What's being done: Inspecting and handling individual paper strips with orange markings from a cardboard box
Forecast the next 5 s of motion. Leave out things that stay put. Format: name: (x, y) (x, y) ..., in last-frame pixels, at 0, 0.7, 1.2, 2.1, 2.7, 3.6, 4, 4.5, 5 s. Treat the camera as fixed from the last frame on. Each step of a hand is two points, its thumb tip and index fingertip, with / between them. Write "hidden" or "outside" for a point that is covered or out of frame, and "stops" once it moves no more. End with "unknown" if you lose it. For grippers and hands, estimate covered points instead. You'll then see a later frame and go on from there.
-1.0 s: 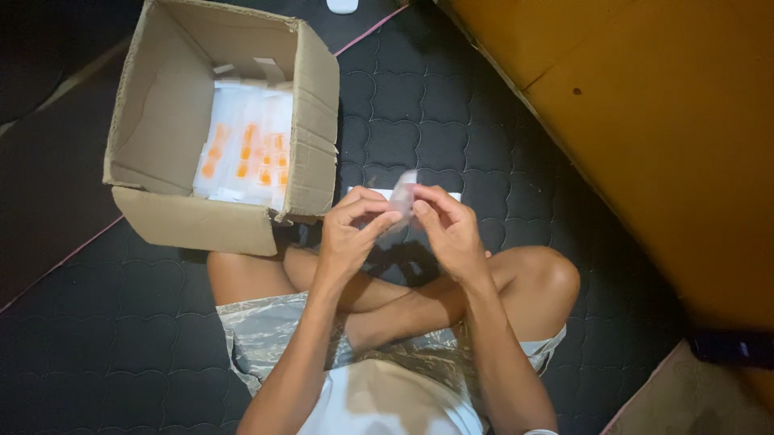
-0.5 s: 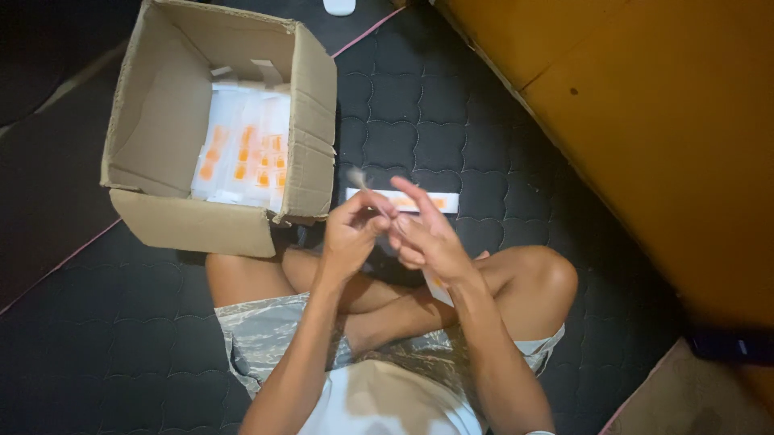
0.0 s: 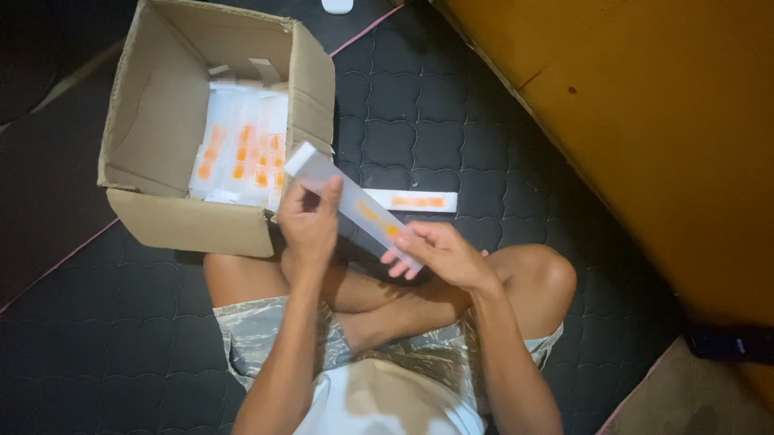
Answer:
translucent strip with orange markings: (357, 208) (375, 264) (432, 206) (449, 207) (413, 207) (411, 232) (432, 207) (439, 217) (408, 254)
left hand: (336, 173)/(330, 197) (403, 222)/(414, 236) (380, 234)/(384, 231) (402, 232)/(404, 233) (422, 219)/(412, 182) (407, 247)/(412, 237) (391, 233)/(397, 225) (405, 246)/(412, 236) (382, 215)/(392, 219)
right hand: (397, 241)/(385, 247) (409, 208)/(393, 201) (495, 182)/(480, 175) (482, 194)/(480, 191) (412, 214)/(413, 208) (440, 195)/(432, 189) (396, 218)/(391, 215) (465, 182)/(442, 175) (381, 235)/(388, 260)

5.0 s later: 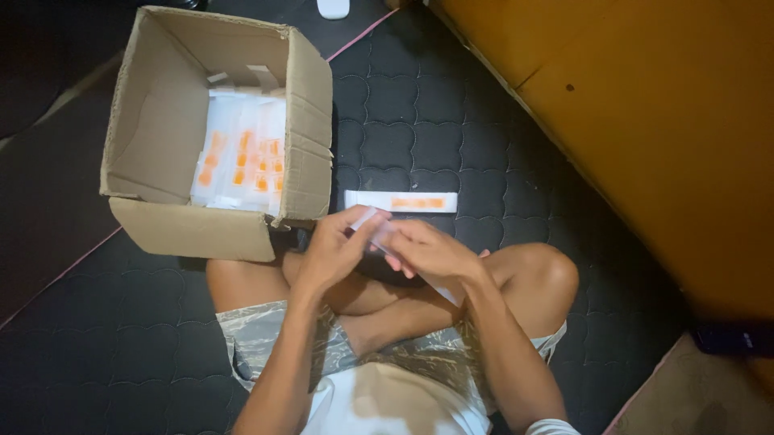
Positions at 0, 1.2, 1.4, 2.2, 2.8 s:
translucent strip with orange markings: (408, 255) (398, 200) (398, 200) (387, 232) (393, 239)
left hand: (381, 217)/(391, 220) (333, 200)/(337, 197) (323, 194)/(336, 189) (386, 215)/(390, 206) (394, 222)/(393, 225)
right hand: (381, 237)/(388, 262) (465, 196)/(464, 183) (472, 195)/(462, 184) (393, 231)/(395, 220) (404, 217)/(395, 217)

